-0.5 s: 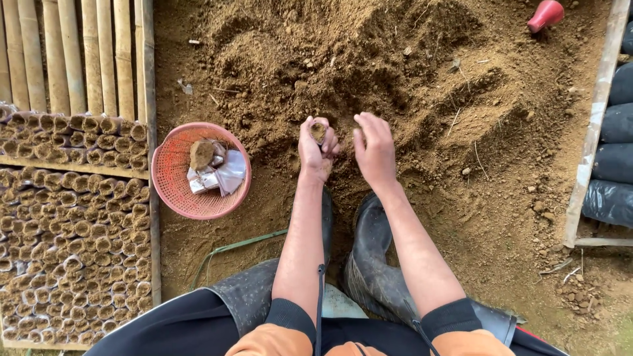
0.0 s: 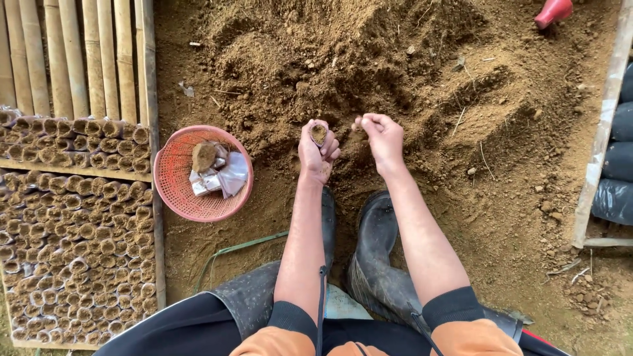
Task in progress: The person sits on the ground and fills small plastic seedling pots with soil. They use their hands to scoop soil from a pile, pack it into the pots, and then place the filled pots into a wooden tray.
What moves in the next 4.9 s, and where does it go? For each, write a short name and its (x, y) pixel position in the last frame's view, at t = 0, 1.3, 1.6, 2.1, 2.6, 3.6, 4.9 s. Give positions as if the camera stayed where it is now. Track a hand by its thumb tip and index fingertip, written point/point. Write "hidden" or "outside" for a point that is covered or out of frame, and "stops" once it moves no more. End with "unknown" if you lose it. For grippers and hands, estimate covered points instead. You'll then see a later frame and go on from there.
small soil-filled plastic seedling pot: (318, 135) (331, 139) (315, 134) (315, 135) (336, 138) (331, 135) (343, 134)
left hand: (312, 119)/(325, 128) (326, 116)/(341, 128) (310, 118)/(321, 126) (311, 121)/(321, 129) (330, 123)/(343, 131) (328, 122)/(341, 125) (339, 119)/(351, 129)
right hand: (362, 118)/(362, 114) (353, 135)/(322, 129) (368, 135)/(360, 118) (393, 115)/(374, 112) (366, 139)/(353, 109) (347, 148)/(340, 122) (378, 142)/(377, 103)

